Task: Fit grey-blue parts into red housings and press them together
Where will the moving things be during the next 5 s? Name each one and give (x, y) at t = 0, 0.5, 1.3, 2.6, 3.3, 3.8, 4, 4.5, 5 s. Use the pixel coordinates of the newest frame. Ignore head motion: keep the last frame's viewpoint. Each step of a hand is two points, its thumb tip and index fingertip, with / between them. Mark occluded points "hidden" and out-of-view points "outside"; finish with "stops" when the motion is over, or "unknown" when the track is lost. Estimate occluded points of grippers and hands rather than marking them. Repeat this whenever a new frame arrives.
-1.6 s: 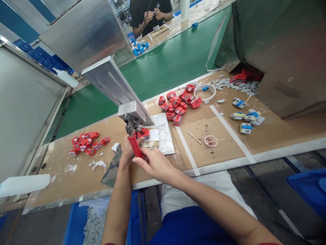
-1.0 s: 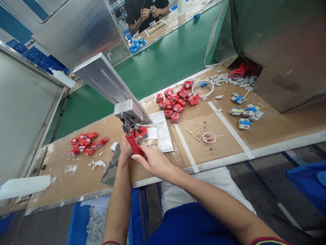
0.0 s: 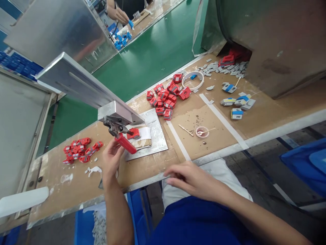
thin wooden glue stick: (208, 131) (208, 131) (208, 131) (208, 131) (205, 127) (198, 144) (193, 148) (191, 150) (190, 147)
left hand: (126, 145)/(124, 141) (146, 163)/(144, 165) (163, 161)/(166, 164) (188, 163)/(181, 147) (189, 158)/(185, 146) stops
right hand: (165, 178)/(163, 179) (244, 120)/(256, 106) (240, 110)/(236, 103) (207, 150)/(202, 146) (211, 126)/(209, 126) (207, 142)/(207, 142) (198, 146)/(196, 147) (193, 148)/(192, 149) (194, 146)/(193, 147)

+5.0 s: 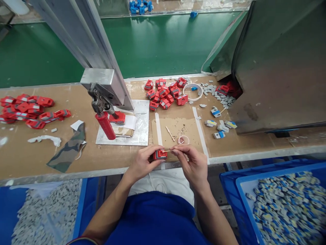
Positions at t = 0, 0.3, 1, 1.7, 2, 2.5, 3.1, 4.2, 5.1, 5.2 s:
red housing: (160, 155) (160, 155) (160, 155) (160, 156) (155, 156) (154, 163) (153, 168) (145, 162) stops
grey-blue part: (220, 135) (220, 135) (220, 135) (220, 135) (220, 135) (224, 143) (187, 166) (161, 160) (152, 155) (152, 156)
thin wooden glue stick: (170, 150) (172, 154) (171, 156) (188, 142) stops
left hand: (164, 160)/(165, 150) (164, 160)/(165, 149) (164, 160)/(165, 150) (163, 160)/(164, 151) (158, 159)/(160, 147) (154, 169)/(158, 156) (149, 176)/(157, 160) (149, 172)/(147, 153) (151, 167)/(147, 156) (149, 170)/(148, 153)
right hand: (174, 150)/(173, 152) (177, 153)/(175, 155) (176, 154)/(174, 156) (193, 143)/(191, 144) (214, 138)/(218, 132) (222, 146)/(224, 138) (182, 177)/(184, 157) (158, 166)/(158, 156) (151, 166)/(148, 148) (149, 170)/(148, 147)

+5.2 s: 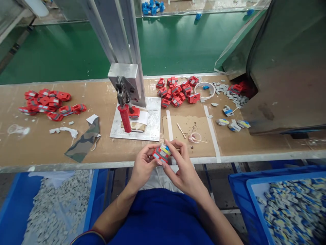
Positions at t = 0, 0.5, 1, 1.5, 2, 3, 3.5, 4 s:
red press lever handle: (125, 118) (125, 118) (115, 125) (112, 35) (128, 126) (90, 77) (83, 25) (93, 25)
red housing with fitted grey-blue part: (134, 112) (134, 112) (134, 112) (134, 112) (137, 114) (169, 116) (171, 114) (173, 112)
red housing: (159, 155) (147, 165) (108, 158) (106, 154) (102, 149) (72, 120) (113, 117) (133, 113)
grey-blue part: (165, 150) (145, 155) (105, 151) (105, 150) (103, 154) hidden hidden hidden
left hand: (165, 161)/(160, 147) (146, 170)/(146, 148) (104, 159)/(109, 147) (101, 152)/(107, 142) (99, 148)/(109, 139) unknown
right hand: (162, 162)/(163, 140) (150, 165)/(146, 149) (110, 143)/(110, 133) (139, 95)/(139, 91) (134, 117)/(133, 109) (163, 109)/(166, 93) unknown

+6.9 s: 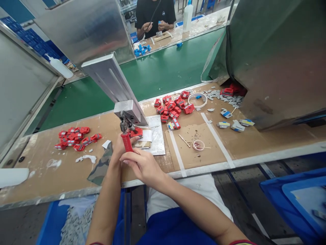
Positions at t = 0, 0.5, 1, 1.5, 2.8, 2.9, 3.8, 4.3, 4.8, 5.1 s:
red press lever handle: (127, 143) (130, 137) (130, 140) stops
red housing with fitted grey-blue part: (174, 125) (174, 125) (171, 122) (165, 80) (200, 71) stops
red housing: hidden hidden hidden hidden (182, 147) (178, 158) (181, 163) (185, 160) stops
left hand: (140, 136)/(135, 133) (141, 138)/(134, 136) (128, 152)/(128, 146) (124, 158)/(127, 157) (163, 179)/(160, 162) (174, 171)/(170, 152) (189, 170)/(184, 151) (190, 165)/(190, 151) (189, 165)/(189, 153) (189, 165)/(188, 154)
right hand: (124, 160)/(119, 161) (130, 150)/(124, 153) (175, 123)/(170, 122) (165, 86)/(164, 83) (180, 155)/(172, 143) (177, 165)/(170, 150) (185, 177)/(181, 165) (210, 151)/(211, 142) (207, 143)/(202, 143) (213, 141)/(211, 141)

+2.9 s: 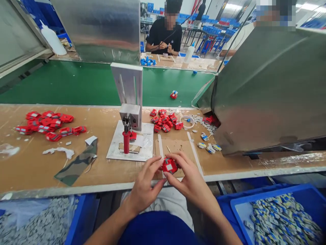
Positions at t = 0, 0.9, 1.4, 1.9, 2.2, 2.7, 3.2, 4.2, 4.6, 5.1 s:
thin wooden glue stick: (186, 160) (186, 160) (187, 161) (186, 157) (188, 157) (179, 168) (177, 168) (177, 169) (185, 159) (186, 161)
left hand: (162, 178)/(164, 159) (174, 179)/(172, 162) (174, 175)/(175, 163) (172, 174)/(173, 164) (172, 175)/(172, 165) (172, 176)/(173, 165) (171, 176)/(174, 166) (171, 176)/(174, 166) (171, 174)/(173, 165) (171, 174)/(169, 167)
right hand: (167, 173)/(164, 158) (170, 184)/(170, 173) (191, 165)/(192, 158) (190, 158)/(186, 157) (195, 157)/(192, 157) (184, 168)/(182, 167) (180, 168)/(178, 167) (179, 169)/(177, 170) (188, 160)/(185, 159) (200, 146)/(200, 143)

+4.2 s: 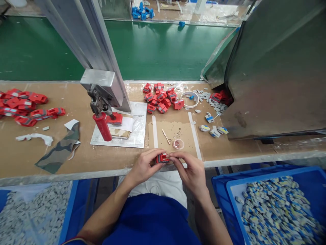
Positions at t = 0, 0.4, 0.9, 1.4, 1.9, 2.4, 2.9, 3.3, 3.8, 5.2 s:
red press lever handle: (102, 127) (102, 127) (102, 127) (102, 127) (102, 127) (102, 127) (102, 127) (102, 127) (102, 127) (63, 22)
red housing: (162, 159) (161, 158) (160, 158) (159, 160) (154, 166) (154, 164) (153, 163) (152, 163) (113, 159) (134, 133)
grey-blue part: (204, 129) (204, 129) (204, 128) (205, 156) (170, 167) (161, 167) (162, 163) (160, 162) (119, 165) hidden
thin wooden glue stick: (170, 157) (181, 145) (183, 147) (183, 147) (183, 147) (183, 147) (183, 147) (183, 147) (183, 147) hidden
left hand: (164, 164)/(168, 153) (163, 162)/(167, 152) (162, 163)/(162, 154) (159, 163)/(163, 149) (154, 173)/(159, 159) (157, 172)/(160, 158) (157, 170)/(160, 155) (154, 168)/(154, 152) (116, 168)/(116, 152) (135, 138)/(141, 131)
right hand: (172, 158)/(169, 160) (184, 147)/(181, 146) (201, 129)/(202, 126) (207, 160)/(198, 149) (171, 169)/(168, 160) (167, 163)/(160, 162) (165, 166)/(160, 161) (161, 167)/(158, 159) (122, 169)/(121, 168) outside/(40, 37)

